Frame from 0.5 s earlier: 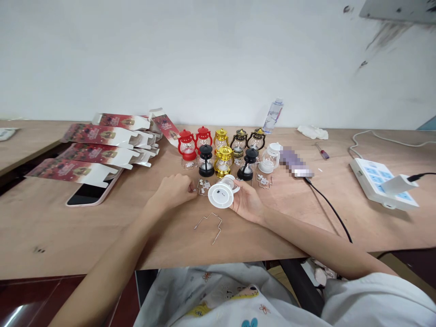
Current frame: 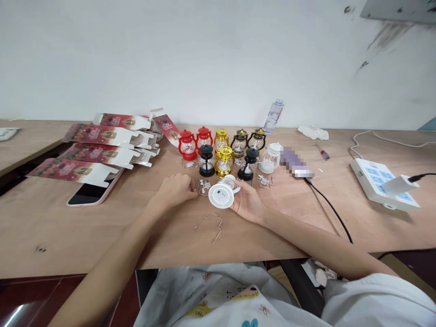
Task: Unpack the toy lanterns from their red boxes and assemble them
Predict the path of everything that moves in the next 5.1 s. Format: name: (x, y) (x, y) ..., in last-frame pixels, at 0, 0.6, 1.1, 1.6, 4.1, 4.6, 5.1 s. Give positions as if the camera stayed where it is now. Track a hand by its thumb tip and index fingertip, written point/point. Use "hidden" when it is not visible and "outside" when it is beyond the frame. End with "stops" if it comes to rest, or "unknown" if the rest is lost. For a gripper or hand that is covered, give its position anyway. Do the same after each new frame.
left hand: (195, 193)/(191, 193) (198, 194)/(192, 193) (194, 190)/(191, 192) (202, 192)/(206, 190) (195, 191)/(197, 193) (200, 190)/(198, 192) (197, 184)/(195, 188)

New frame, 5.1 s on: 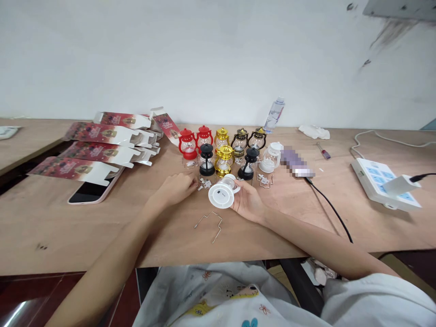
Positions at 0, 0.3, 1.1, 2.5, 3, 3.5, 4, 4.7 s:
left hand: (197, 183)/(195, 187) (196, 176)/(194, 179) (215, 188)/(215, 191) (218, 195)/(224, 197) (212, 192)/(222, 195) (215, 193)/(224, 194) (215, 192)/(223, 194) (213, 189)/(221, 192)

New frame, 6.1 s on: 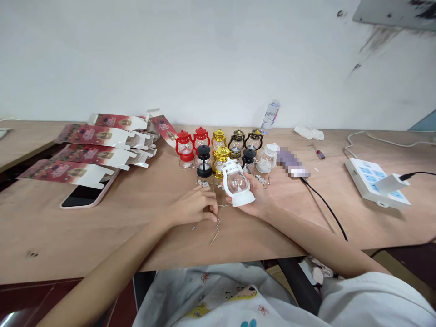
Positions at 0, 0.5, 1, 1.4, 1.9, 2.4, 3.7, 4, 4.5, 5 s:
white toy lantern: (236, 183) (234, 184) (233, 184) (230, 181) (225, 189) (218, 198) (215, 208) stops
bent wire lantern handle: (211, 224) (217, 221) (218, 213) (209, 187) (197, 182) (197, 181) (192, 174) (197, 178) (197, 179) (198, 181)
left hand: (219, 222)/(214, 218) (219, 212)/(216, 211) (220, 208)/(216, 209) (202, 185)/(202, 187) (195, 170)/(195, 177) (205, 168)/(192, 183) (194, 163)/(185, 181) (203, 171)/(192, 186) (203, 173)/(191, 187) (205, 176)/(191, 190)
right hand: (240, 173)/(230, 175) (238, 173)/(228, 176) (237, 173)/(227, 178) (238, 170)/(223, 176) (226, 192)/(220, 185) (218, 207)/(212, 194) (218, 226)/(211, 203) (220, 229)/(211, 203) (221, 224)/(212, 205) (221, 222)/(213, 206)

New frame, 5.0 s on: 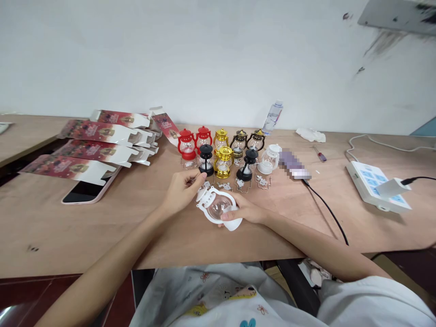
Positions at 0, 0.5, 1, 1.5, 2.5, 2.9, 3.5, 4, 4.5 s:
left hand: (207, 175)/(193, 188) (205, 172)/(191, 186) (208, 172)/(193, 188) (205, 171)/(193, 185) (204, 178)/(197, 187) (201, 176)/(195, 188) (201, 192)/(196, 197) (197, 168)/(195, 183) (199, 166)/(197, 180)
right hand: (222, 221)/(214, 205) (221, 223)/(214, 206) (223, 226)/(211, 208) (219, 222)/(215, 202) (217, 223)/(213, 200) (219, 219)/(214, 203) (224, 216)/(210, 201) (229, 196)/(213, 202) (225, 196)/(213, 198)

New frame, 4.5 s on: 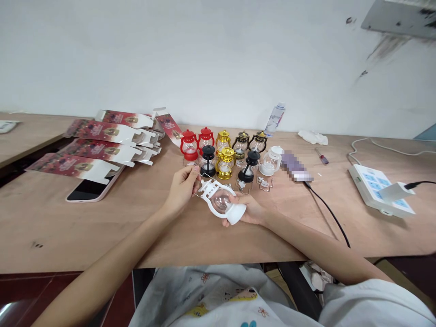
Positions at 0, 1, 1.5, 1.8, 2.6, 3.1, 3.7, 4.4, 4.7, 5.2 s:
white toy lantern: (222, 200) (220, 201) (220, 199) (221, 198) (214, 211) (216, 206) stops
red cardboard lantern box: (170, 126) (170, 126) (170, 126) (170, 126) (170, 126) (167, 123) (158, 87) (184, 158) (190, 159) (192, 152)
left hand: (201, 166)/(199, 180) (198, 166)/(197, 180) (202, 172)/(199, 184) (199, 166)/(196, 179) (212, 186)/(210, 179) (169, 141)/(179, 131) (170, 101)/(161, 80) (194, 169)/(188, 157) (193, 166)/(194, 156) (195, 170)/(193, 159)
right hand: (227, 196)/(215, 199) (225, 202)/(211, 201) (218, 206)/(210, 197) (218, 207)/(215, 194) (212, 237)/(209, 194) (210, 230)/(213, 195) (210, 227)/(214, 195) (225, 226)/(226, 185) (222, 219)/(226, 189) (231, 210)/(229, 185)

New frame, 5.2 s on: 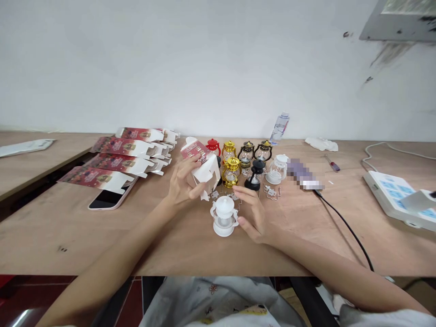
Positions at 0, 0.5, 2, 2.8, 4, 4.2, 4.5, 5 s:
red cardboard lantern box: (200, 163) (204, 165) (184, 164) (190, 169) (198, 178) (200, 180) (193, 178) (181, 170)
left hand: (203, 179)/(201, 169) (203, 179)/(199, 167) (207, 182)/(206, 185) (204, 178)/(186, 170) unknown
right hand: (238, 219)/(235, 193) (236, 221)/(227, 197) (229, 221)/(223, 209) (231, 221)/(224, 207) (226, 224)/(216, 214) (226, 223)/(214, 219) (216, 205)/(200, 198) (209, 177)/(207, 181)

